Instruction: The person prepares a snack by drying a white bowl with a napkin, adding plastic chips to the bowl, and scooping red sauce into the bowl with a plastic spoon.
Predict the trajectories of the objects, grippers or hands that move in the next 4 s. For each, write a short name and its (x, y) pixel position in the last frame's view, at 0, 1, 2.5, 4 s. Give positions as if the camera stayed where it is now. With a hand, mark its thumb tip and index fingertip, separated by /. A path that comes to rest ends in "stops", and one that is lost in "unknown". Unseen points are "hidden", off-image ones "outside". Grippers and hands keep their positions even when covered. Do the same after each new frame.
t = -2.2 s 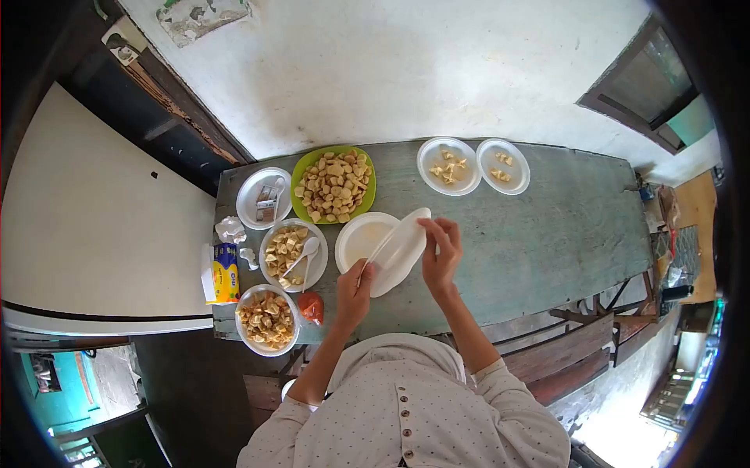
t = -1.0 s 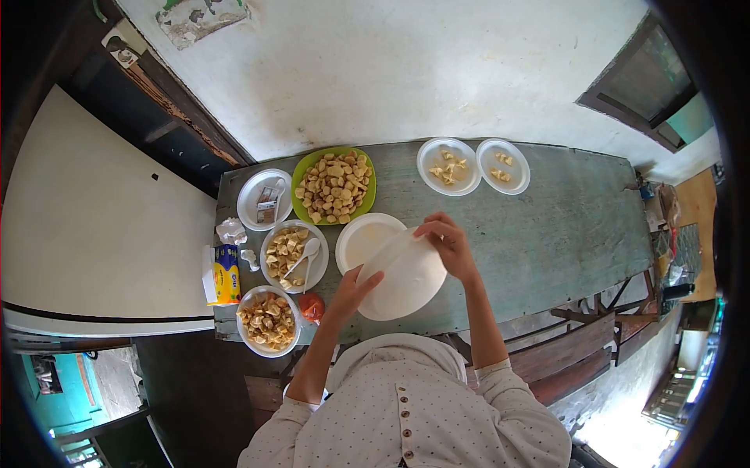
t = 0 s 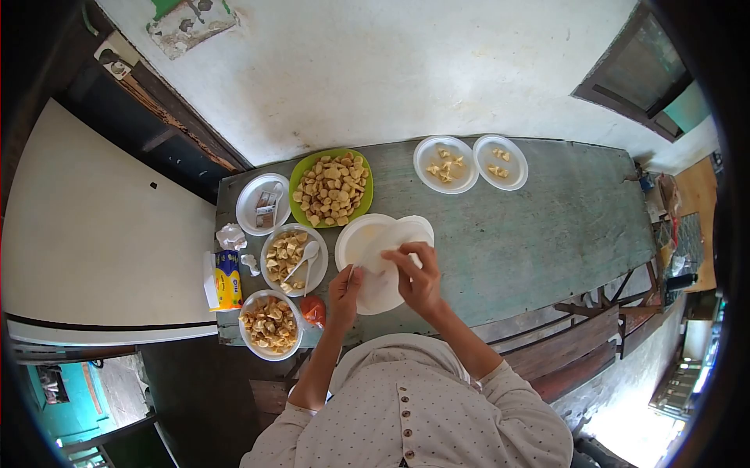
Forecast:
white disposable plate: (391, 262) (363, 253) hidden (275, 392)
small crumpled white napkin: (377, 260) (432, 257) (372, 304) hidden
left hand: (357, 269)/(368, 269) (346, 297)/(346, 287) (363, 303)/(371, 297) (186, 275)/(181, 270)
right hand: (403, 259)/(390, 252) (436, 255)/(435, 248) (377, 307)/(376, 297) (331, 285)/(328, 277)

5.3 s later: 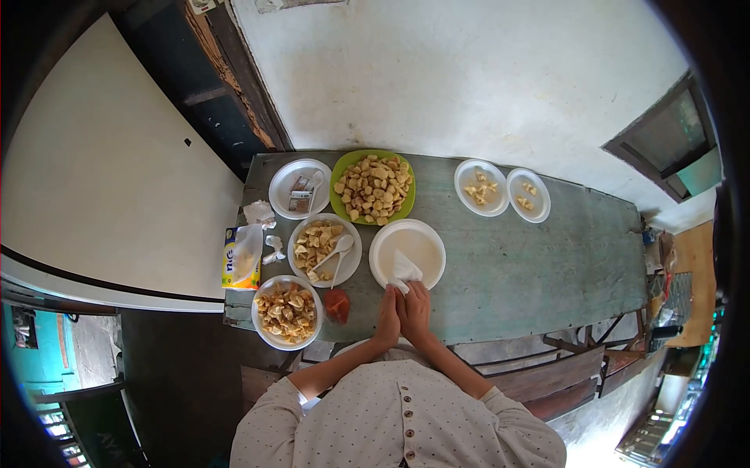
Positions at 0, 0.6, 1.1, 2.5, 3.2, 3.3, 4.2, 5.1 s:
white paper napkin: (404, 271) (404, 268) (428, 241) (431, 250) (409, 267) (403, 272) (413, 263) (406, 285)
left hand: (388, 287)/(408, 287) (397, 271)/(405, 264) (380, 274)/(365, 258) (378, 259)/(370, 252) (382, 260)/(384, 258) (385, 261)/(387, 259) (378, 265)/(380, 263) (399, 258)/(390, 250)
right hand: (395, 290)/(396, 292) (404, 288)/(409, 272) (429, 246)/(428, 239) (428, 257)/(430, 243) (410, 273)/(406, 264) (395, 275)/(402, 264) (408, 270)/(412, 267) (403, 291)/(409, 284)

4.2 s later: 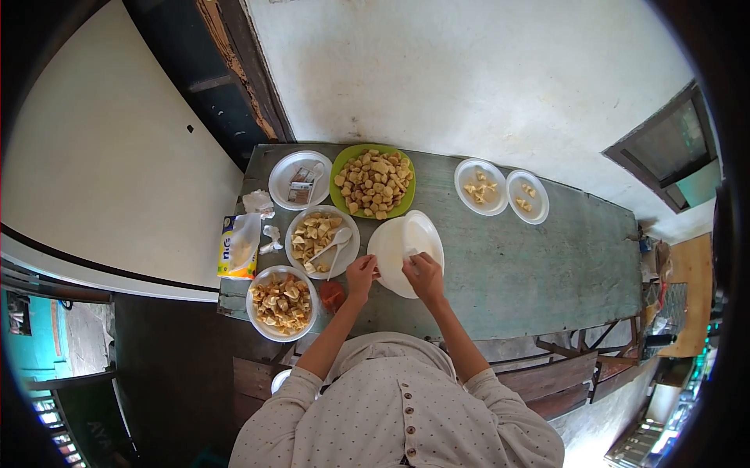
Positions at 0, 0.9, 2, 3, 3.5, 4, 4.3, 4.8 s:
white disposable plate: (407, 254) (404, 257) (416, 260) (413, 240) (399, 238) (397, 243) (400, 239) (393, 246)
white paper napkin: (411, 256) (404, 278) (389, 261) (400, 289) (412, 277) (459, 273) (461, 272) (423, 274)
left hand: (376, 258)/(377, 256) (398, 251)/(388, 244) (382, 245)/(382, 239) (378, 237)/(377, 223) (355, 233)/(357, 232) (362, 238)/(360, 225) (368, 238)/(366, 223) (372, 238)/(358, 221)
right hand: (406, 263)/(410, 260) (401, 284)/(406, 278) (393, 274)/(390, 267) (394, 285)/(395, 279) (394, 291)/(395, 283) (425, 263)/(424, 253) (426, 263)/(425, 251) (408, 294)/(402, 281)

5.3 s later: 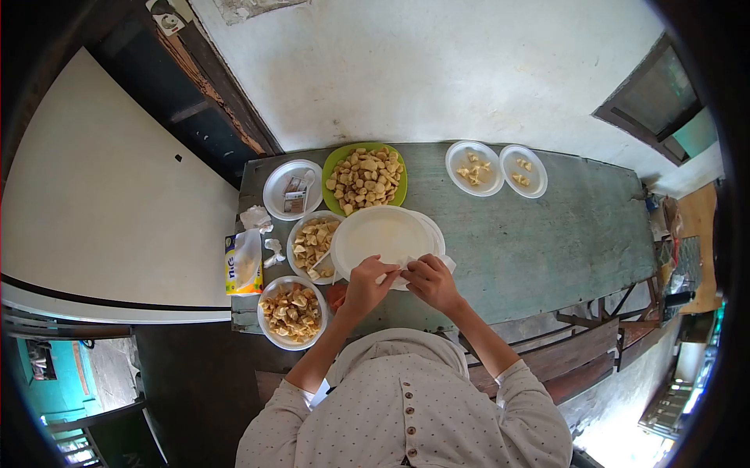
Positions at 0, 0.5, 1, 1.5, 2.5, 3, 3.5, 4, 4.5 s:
white disposable plate: (383, 246) (392, 249) (402, 257) (404, 245) (390, 244) (380, 240) (379, 237) (382, 250) (365, 225)
white paper napkin: (424, 264) (435, 260) (426, 231) (441, 221) (374, 235) (434, 209) (434, 197) (396, 205) (346, 261)
left hand: (394, 270)/(396, 266) (402, 274)/(400, 255) (395, 270)/(394, 258) (373, 265)/(372, 255) (363, 254)/(370, 241) (327, 244)/(341, 231) (322, 245)/(335, 228) (345, 249)/(357, 236) (316, 238)/(334, 226)
right hand: (412, 285)/(405, 275) (423, 281)/(417, 271) (436, 244)/(433, 234) (455, 228)/(452, 223) (389, 264)/(376, 248) (437, 226)/(434, 218) (441, 215)/(438, 207) (412, 235)/(401, 216) (375, 289)/(353, 274)

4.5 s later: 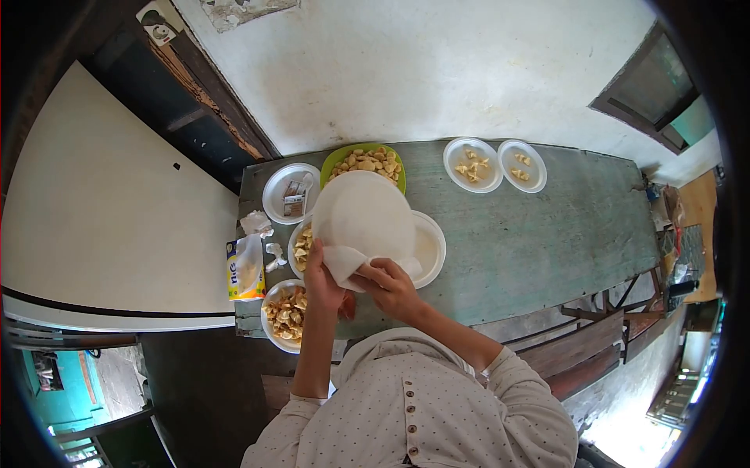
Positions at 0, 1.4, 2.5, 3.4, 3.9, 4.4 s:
white disposable plate: (363, 227) (374, 235) (386, 244) (375, 257) (346, 250) (349, 265)
white paper napkin: (346, 263) (431, 201) (367, 262) (411, 215) (427, 222) (390, 303)
left hand: (315, 242)/(332, 229) (312, 253)/(326, 233) (332, 258)/(344, 243) (331, 273)/(342, 263) (296, 271)/(303, 254) (321, 282)/(320, 267)
right hand: (375, 290)/(353, 276) (438, 217)/(434, 206) (391, 278)/(375, 266) (421, 234)/(417, 220) (441, 235)/(432, 231) (405, 298)/(403, 295)

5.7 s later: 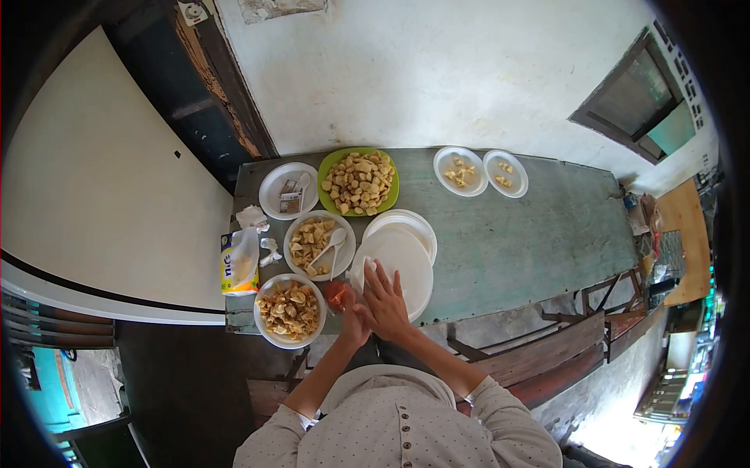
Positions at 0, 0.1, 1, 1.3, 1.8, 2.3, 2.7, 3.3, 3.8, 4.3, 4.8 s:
white disposable plate: (391, 276) (394, 286) (350, 276) (343, 263) (366, 241) (357, 262) (360, 251) (380, 248) (365, 281) (382, 288) (367, 295)
white paper napkin: (364, 276) (374, 261) (358, 252) (337, 285) (380, 231) (374, 237) (351, 250) (367, 231) (355, 270) (410, 260) (385, 233)
left hand: (346, 289)/(368, 277) (347, 288)/(367, 276) (321, 290)/(332, 278) (310, 282)/(325, 270) (330, 246)/(341, 239) (322, 268)/(328, 261) (327, 264)/(333, 256) (348, 251)/(357, 242) (342, 287)/(347, 276) (351, 289)/(361, 281) (334, 310)/(340, 292)
right hand: (356, 307)/(362, 281) (360, 287)/(368, 263) (350, 276)/(352, 250) (340, 313)/(339, 286) (371, 260)/(377, 237) (363, 264)/(367, 241) (345, 285)/(342, 253) (362, 258)/(366, 235) (350, 298)/(356, 264) (407, 263)/(407, 260) (379, 236)/(381, 229)

